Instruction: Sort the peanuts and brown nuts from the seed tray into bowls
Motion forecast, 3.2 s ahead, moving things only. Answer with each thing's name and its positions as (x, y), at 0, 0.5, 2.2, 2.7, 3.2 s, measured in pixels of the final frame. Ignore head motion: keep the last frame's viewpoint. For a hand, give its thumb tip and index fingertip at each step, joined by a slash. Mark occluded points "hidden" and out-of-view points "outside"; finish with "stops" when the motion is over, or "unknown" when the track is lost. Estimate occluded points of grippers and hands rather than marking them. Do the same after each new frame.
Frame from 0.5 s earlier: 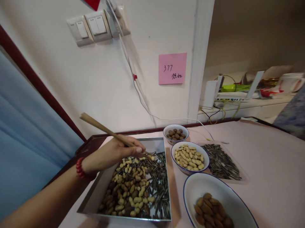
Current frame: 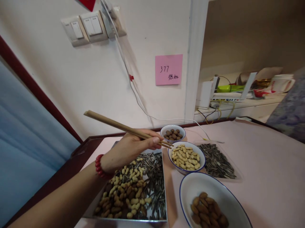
wooden chopsticks: (128, 129) (118, 155) (108, 151) (130, 134) (120, 154)
pale peanut in shell: hidden hidden (140, 165) (173, 151) hidden
left hand: (163, 141)/(163, 141) (137, 167)/(137, 169) (134, 161)/(137, 160) (165, 145)/(168, 144) (138, 165)/(140, 164)

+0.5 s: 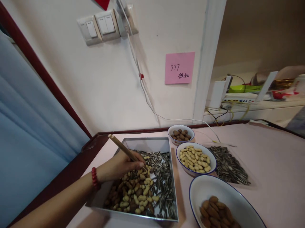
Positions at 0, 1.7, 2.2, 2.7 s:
wooden chopsticks: (127, 151) (118, 146) (141, 131) (129, 151)
pale peanut in shell: hidden (149, 163) (186, 151) hidden
left hand: (146, 165)/(145, 166) (143, 158)/(146, 157) (177, 144)/(180, 143) (147, 162)/(148, 162)

